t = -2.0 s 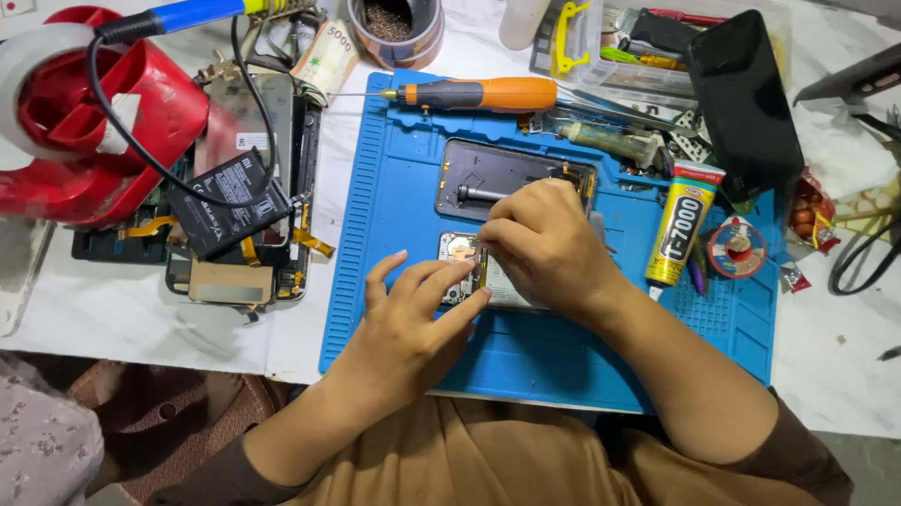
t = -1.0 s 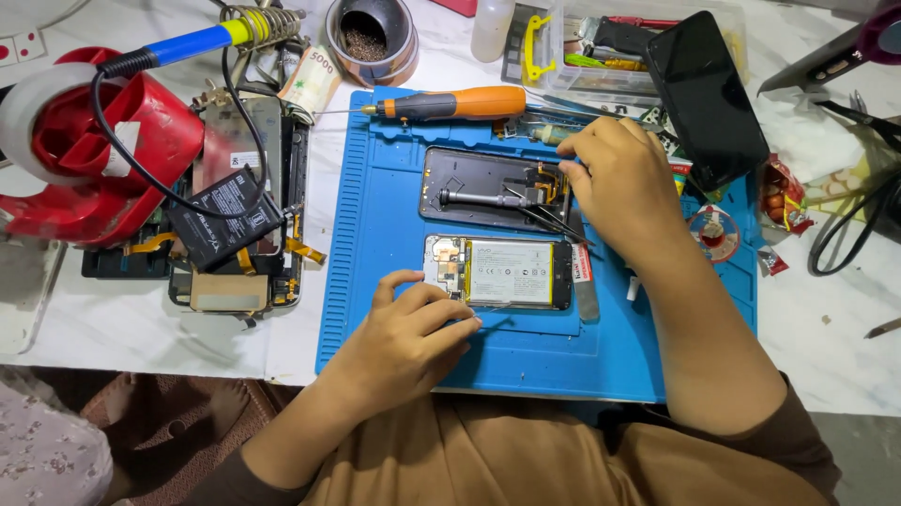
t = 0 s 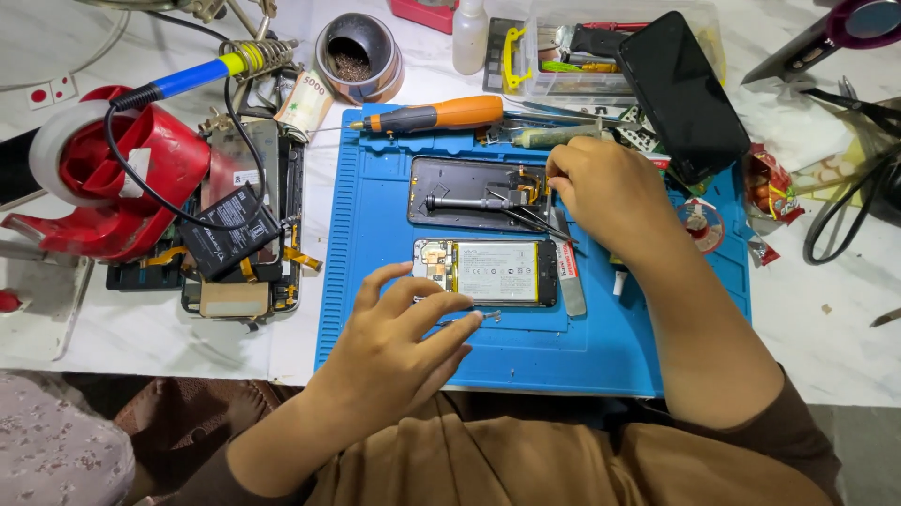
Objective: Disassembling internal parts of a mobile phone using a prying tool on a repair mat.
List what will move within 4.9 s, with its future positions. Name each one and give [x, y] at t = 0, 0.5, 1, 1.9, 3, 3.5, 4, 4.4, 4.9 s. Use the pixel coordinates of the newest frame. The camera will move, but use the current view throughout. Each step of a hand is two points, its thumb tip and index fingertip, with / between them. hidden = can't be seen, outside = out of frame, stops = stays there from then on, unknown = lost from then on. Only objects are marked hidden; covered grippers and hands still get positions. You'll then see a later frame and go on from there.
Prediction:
blue phone back cover: [480, 194] [480, 194] [480, 194] [480, 194] [476, 176] [478, 165] [479, 168] [478, 175] [483, 168]
silver precision screwdriver: [472, 204] [472, 204] [496, 203] [539, 251] [602, 282] stops
small black rectangular frame: [435, 194] [435, 194] [435, 194] [435, 194] [428, 182] hidden hidden hidden [429, 217]
left hand: [465, 335]/[476, 323] [443, 195]/[438, 188] [473, 191]/[464, 201] [415, 162]/[413, 154] [398, 147]/[396, 142] [408, 151]/[395, 150] [421, 189]/[437, 170] [423, 205]/[441, 189] [406, 185]/[421, 178]
right hand: [553, 180]/[558, 185] [539, 170]/[547, 168] [511, 209]/[517, 202] [577, 222]/[575, 235] [543, 166]/[528, 146] [540, 167]/[542, 155] [533, 176]/[526, 153] [532, 200]/[517, 183] [537, 189]/[528, 175]

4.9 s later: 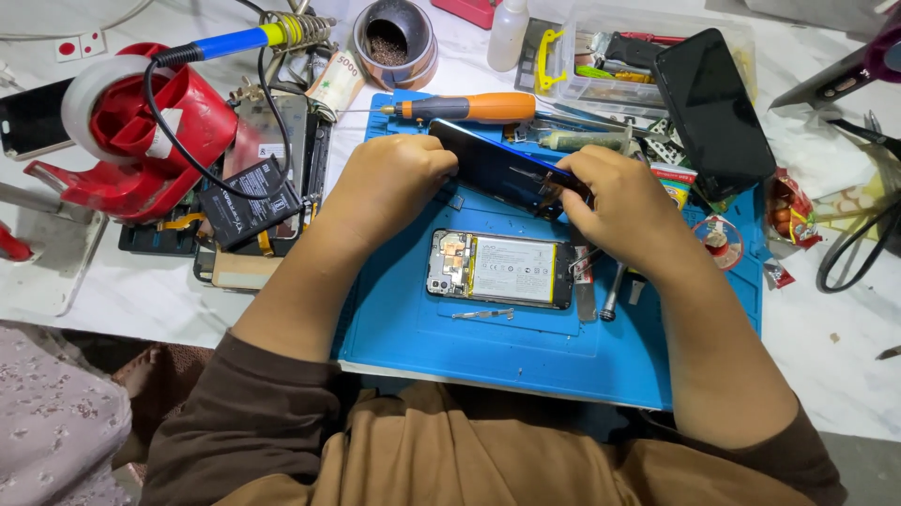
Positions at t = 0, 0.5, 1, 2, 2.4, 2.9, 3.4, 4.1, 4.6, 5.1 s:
blue phone back cover: [507, 167] [491, 175] [481, 190] [500, 195] [490, 191] [494, 186] [495, 187] stops
black smartphone with gold edge: [34, 121] [34, 121] [34, 121] [34, 121] [37, 123] outside outside [5, 125] outside outside
left hand: [432, 175]/[449, 170] [388, 119]/[398, 126] [320, 249]/[333, 244] outside [13, 149]/outside outside [27, 156]/outside [49, 150]/outside outside outside

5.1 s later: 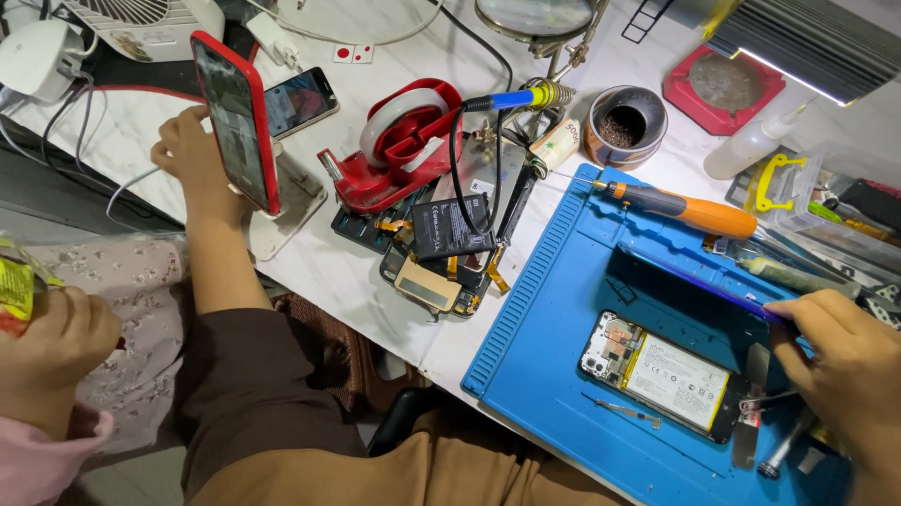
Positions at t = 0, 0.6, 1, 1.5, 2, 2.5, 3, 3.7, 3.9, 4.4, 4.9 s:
left hand: [262, 150]/[216, 118] [246, 136]/[206, 94] [232, 120]/[190, 86] [245, 131]/[248, 108] [259, 120]/[262, 113] [214, 107]/[218, 94] [178, 160]/[181, 135] [188, 148]/[190, 129] [203, 136]/[203, 119] [232, 109]/[223, 90] [219, 130]/[211, 105]

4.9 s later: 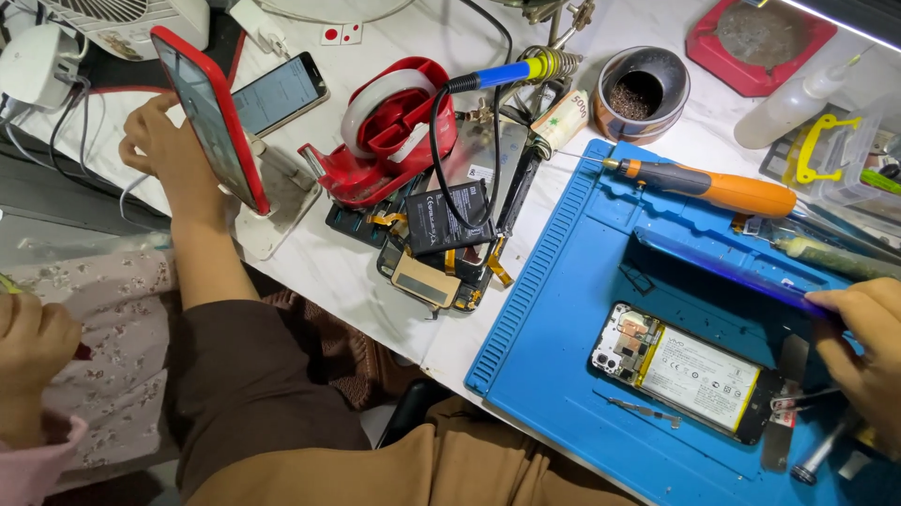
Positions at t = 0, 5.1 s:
blue phone back cover: [729, 273] [751, 268]
left hand: [200, 135]/[189, 109] [197, 97]/[199, 91]
right hand: [817, 324]/[811, 295] [837, 334]/[837, 292]

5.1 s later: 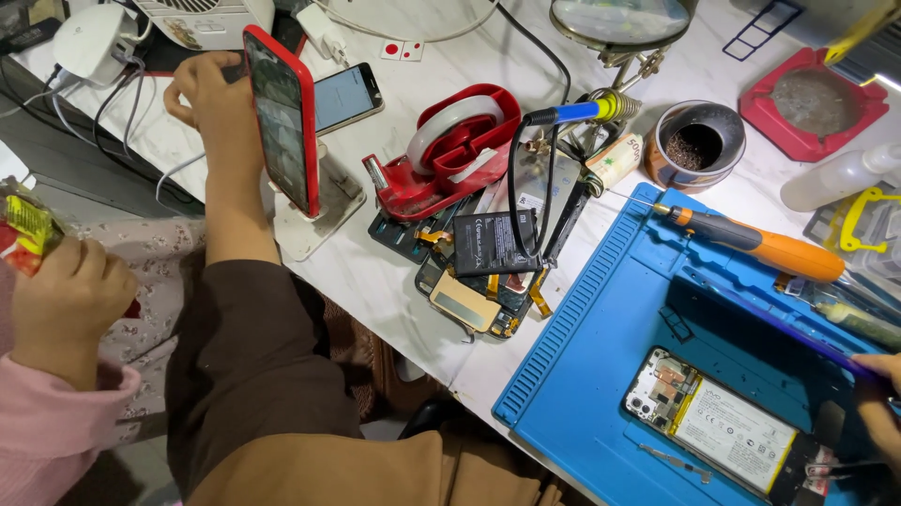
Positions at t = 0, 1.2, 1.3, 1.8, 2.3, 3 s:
left hand: [248, 88]/[251, 83] [298, 141]/[229, 80] [294, 145]/[243, 79] [289, 135]/[237, 104] [285, 137]/[275, 134] [275, 119]/[232, 89]

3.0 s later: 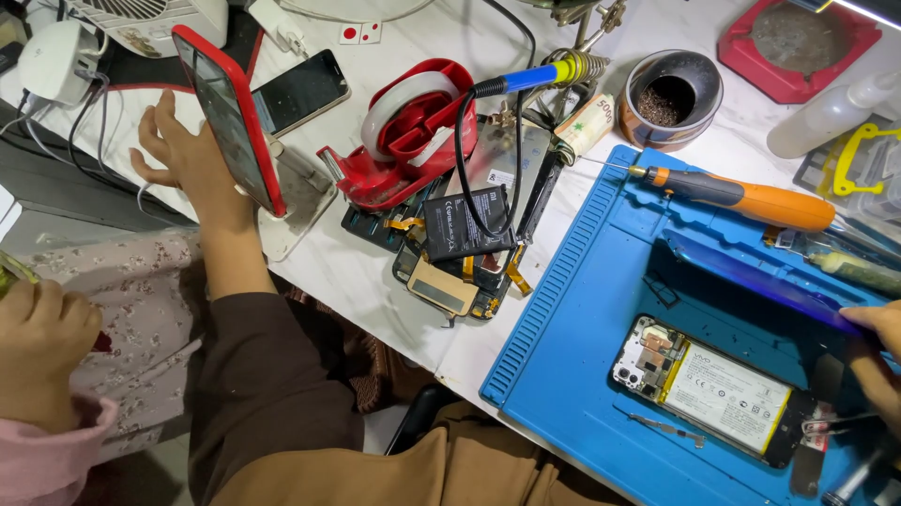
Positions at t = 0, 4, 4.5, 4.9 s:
left hand: [238, 121]/[190, 95] [215, 98]/[207, 84] [235, 103]/[172, 86] [198, 89]/[256, 85]
right hand: [852, 344]/[847, 308] [830, 340]/[827, 302] unknown

